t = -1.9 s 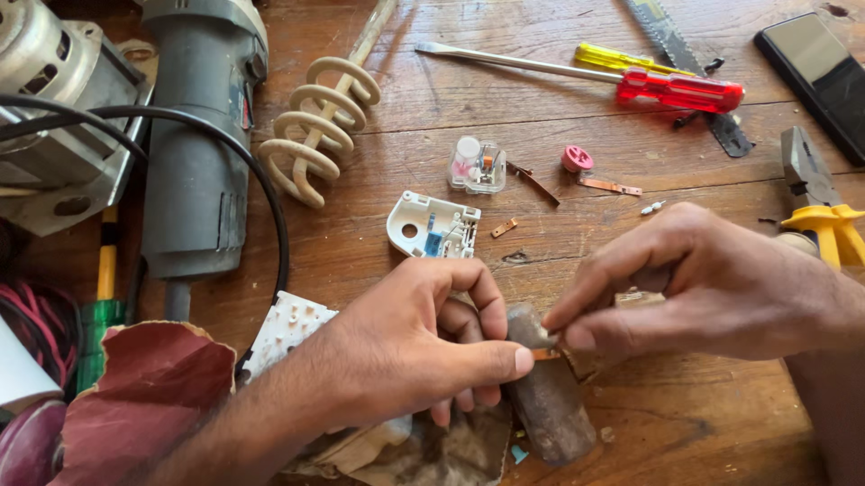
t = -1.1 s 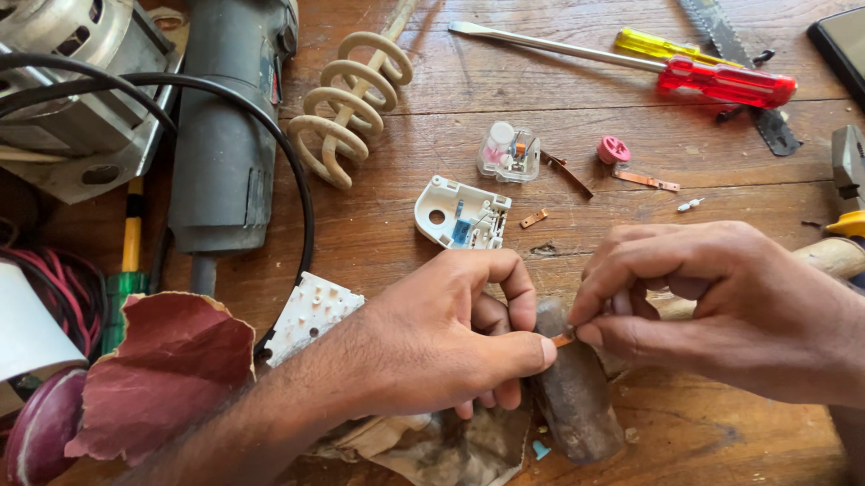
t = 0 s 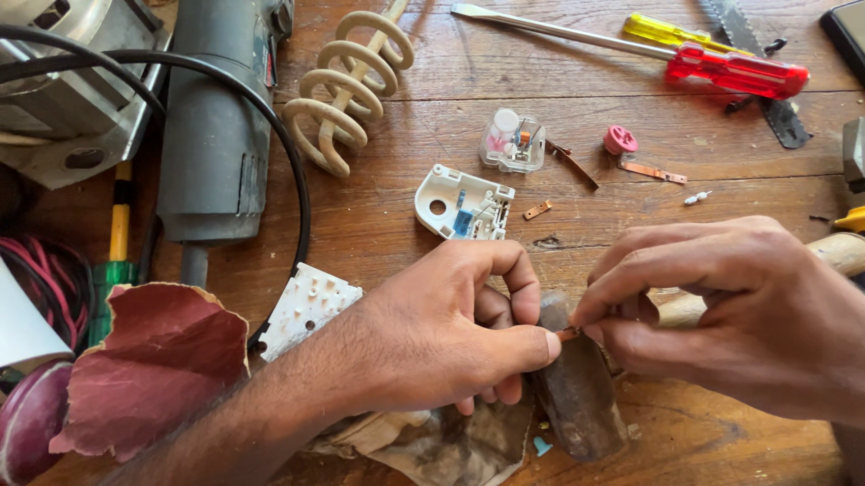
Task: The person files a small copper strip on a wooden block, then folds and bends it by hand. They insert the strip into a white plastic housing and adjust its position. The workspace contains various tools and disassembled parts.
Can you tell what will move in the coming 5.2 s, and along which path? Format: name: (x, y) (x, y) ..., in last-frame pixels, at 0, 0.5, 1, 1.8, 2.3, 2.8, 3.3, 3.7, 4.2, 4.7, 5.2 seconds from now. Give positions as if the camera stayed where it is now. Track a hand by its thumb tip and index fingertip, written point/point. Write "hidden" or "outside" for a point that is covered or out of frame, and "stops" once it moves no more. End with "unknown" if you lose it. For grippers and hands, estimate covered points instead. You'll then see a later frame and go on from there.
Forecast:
left hand: (555, 351)/(525, 331) (552, 348)/(522, 328) (556, 344)/(523, 322) (549, 343)/(518, 322) (554, 343)/(517, 323) (555, 344)/(518, 324) (553, 344)/(516, 324) (553, 344)/(514, 322) (549, 346)/(510, 323) (550, 337)/(518, 316) (546, 309)/(515, 296)
right hand: (606, 339)/(586, 323) (601, 340)/(580, 320) (595, 342)/(576, 319) (597, 339)/(577, 324) (595, 339)/(581, 317) (614, 331)/(595, 312) (599, 339)/(583, 318) (600, 345)/(579, 322) (599, 352)/(575, 326) (603, 370)/(564, 324) (611, 393)/(564, 334)

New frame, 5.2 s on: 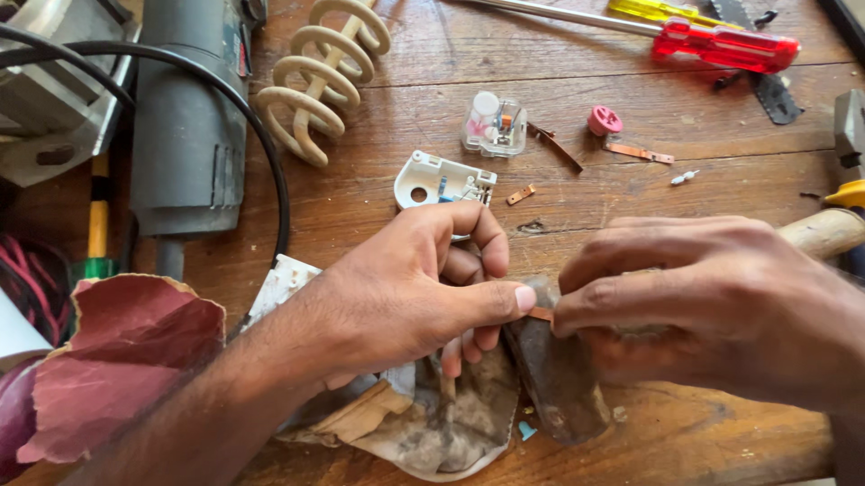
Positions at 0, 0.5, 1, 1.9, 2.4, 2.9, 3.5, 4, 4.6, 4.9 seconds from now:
small copper strip: (539, 313) (545, 318) (544, 316) (555, 322) (560, 329) (558, 328) (567, 335) (568, 333) (555, 232) (551, 211)
small sandpaper scrap: hidden (571, 305) (575, 301) (583, 294) hidden hidden (566, 314) (567, 279) (567, 230) (590, 189)
left hand: (532, 295)/(502, 283) (527, 299)/(493, 283) (530, 294)/(497, 283) (526, 324)/(502, 305) (550, 344)/(519, 332) (554, 348)/(516, 340) (562, 344)/(516, 340) (559, 342)/(516, 335) (534, 257)/(524, 239) (545, 273)/(522, 200)
right hand: (600, 377)/(552, 320) (590, 322)/(562, 290) (606, 361)/(572, 325) (601, 299)/(583, 279) (594, 338)/(580, 311) (582, 325)/(569, 301) (596, 323)/(585, 308) (602, 290)/(589, 273) (595, 237)/(579, 225) (620, 206)/(602, 176)

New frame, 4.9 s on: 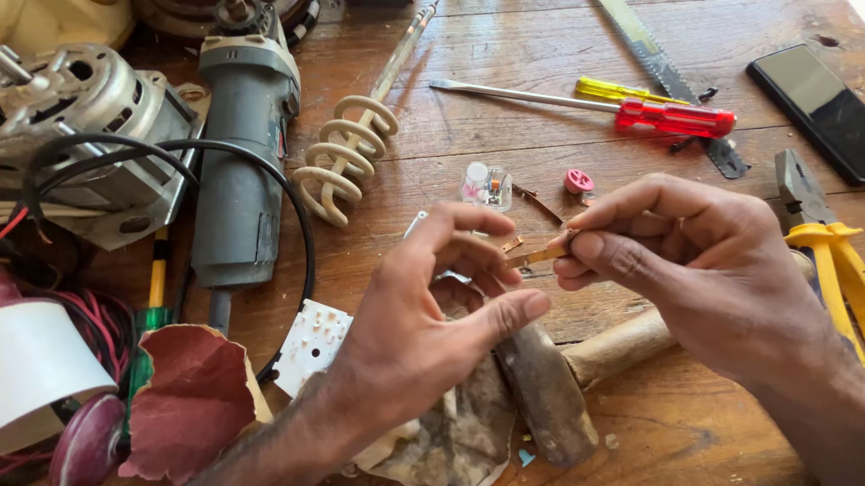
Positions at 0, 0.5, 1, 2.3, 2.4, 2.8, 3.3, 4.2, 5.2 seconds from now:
small copper strip: (538, 255) (519, 249) (551, 299) (542, 363) stops
small sandpaper scrap: (572, 235) (545, 277) (579, 245) hidden hidden hidden hidden hidden hidden
left hand: (533, 307)/(512, 246) (518, 274)/(523, 266) (531, 321)/(530, 308) (525, 380)/(524, 376) (525, 382)/(524, 378) (527, 380)/(519, 368) stops
right hand: (598, 249)/(581, 224) (571, 289)/(553, 269) (600, 259)/(587, 231) (568, 365)/(578, 352) (567, 367)/(581, 350) (565, 360)/(587, 344) (562, 351)/(587, 346) (545, 360)/(573, 350) (557, 343)/(569, 320)

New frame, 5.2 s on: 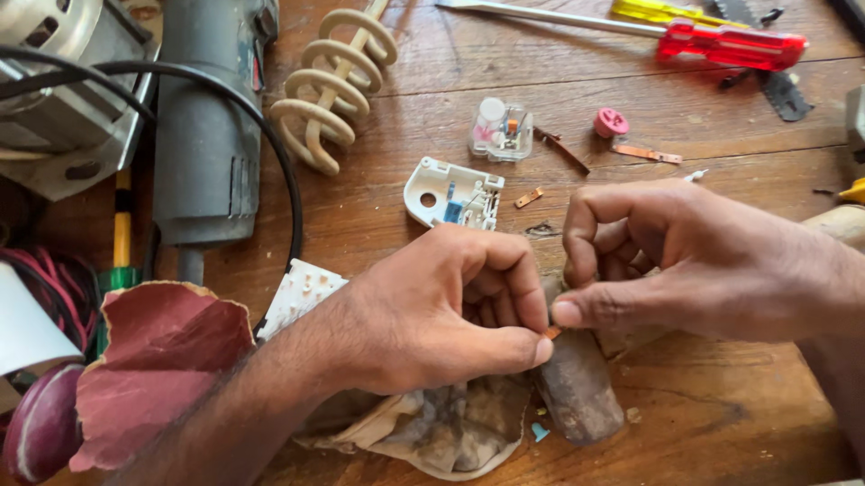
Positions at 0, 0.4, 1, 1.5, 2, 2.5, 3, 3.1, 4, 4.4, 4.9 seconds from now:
small copper strip: (553, 332) (556, 331) (557, 333) (557, 329) (551, 331) (550, 332) (549, 332) (545, 333) (544, 335) (543, 334) (530, 267)
left hand: (546, 357)/(532, 340) (546, 354)/(533, 342) (549, 349)/(540, 328) (546, 351)/(530, 322) (542, 351)/(525, 322) (540, 353)/(526, 323) (545, 353)/(524, 325) (543, 353)/(524, 323) (544, 354)/(526, 327) (534, 355)/(518, 325) (520, 290)/(513, 273)
right hand: (574, 310)/(586, 284) (581, 311)/(601, 274) (584, 326)/(587, 291) (584, 314)/(601, 280) (569, 319)/(608, 294) (570, 327)/(605, 308) (571, 323)/(604, 307) (573, 324)/(603, 308) (558, 329)/(601, 313) (551, 339)/(590, 327) (583, 250)/(558, 213)

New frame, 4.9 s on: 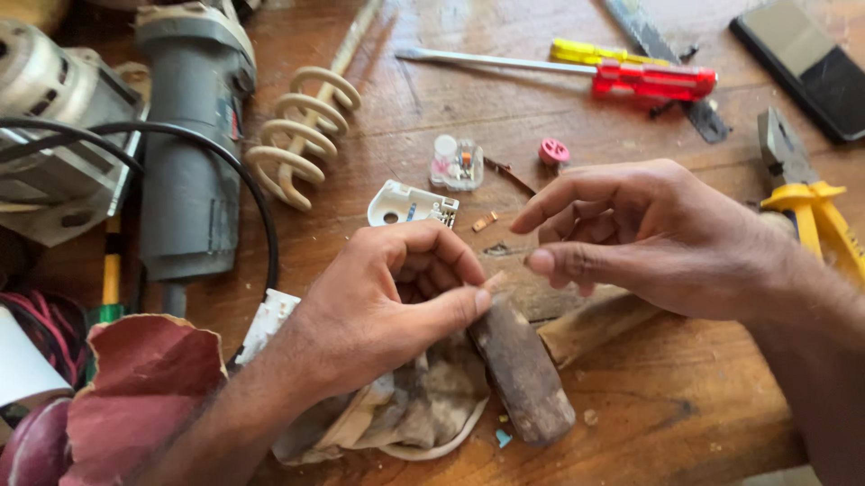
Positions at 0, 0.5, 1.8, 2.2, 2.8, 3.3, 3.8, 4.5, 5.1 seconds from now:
small copper strip: (493, 283) (497, 230) (504, 237) (484, 248) (490, 260) (503, 227) (498, 226) (480, 153) (473, 145)
left hand: (484, 306)/(480, 290) (489, 257)/(495, 235) (511, 276)/(500, 249) (493, 290)/(477, 257) (505, 287)/(480, 260) (502, 274)/(490, 262) (505, 273)/(492, 262) (481, 184)/(483, 149) (487, 172)/(487, 142)
right hand: (542, 266)/(520, 232) (528, 240)/(495, 199) (521, 248)/(491, 226) (496, 247)/(466, 232) (500, 243)/(474, 236) (513, 243)/(488, 218) (518, 225)/(488, 203) (507, 173)/(492, 149) (488, 145)/(463, 128)

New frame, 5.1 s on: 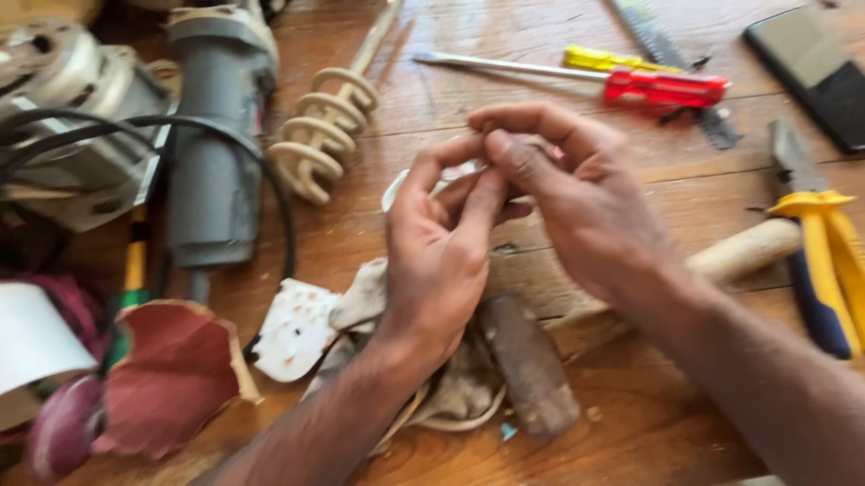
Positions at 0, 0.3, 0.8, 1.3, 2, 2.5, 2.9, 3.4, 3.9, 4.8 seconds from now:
small copper strip: (485, 146) (486, 145) (489, 144) (494, 142) (501, 139) (509, 150) (508, 145) (525, 162) (515, 157) (517, 151)
left hand: (499, 172)/(499, 143) (497, 184)/(494, 156) (510, 185)/(504, 150) (521, 195)/(518, 154) (519, 198)/(511, 151) (519, 191)/(509, 120) (516, 194)/(509, 124) (530, 201)/(523, 128) (525, 189)/(522, 122) (513, 192)/(523, 147)
right hand: (500, 146)/(476, 129) (492, 156)/(468, 140) (505, 158)/(480, 118) (521, 153)/(491, 120) (520, 156)/(496, 111) (526, 153)/(501, 102) (536, 158)/(513, 104) (550, 128)/(523, 101) (546, 131)/(527, 99) (547, 153)/(561, 126)

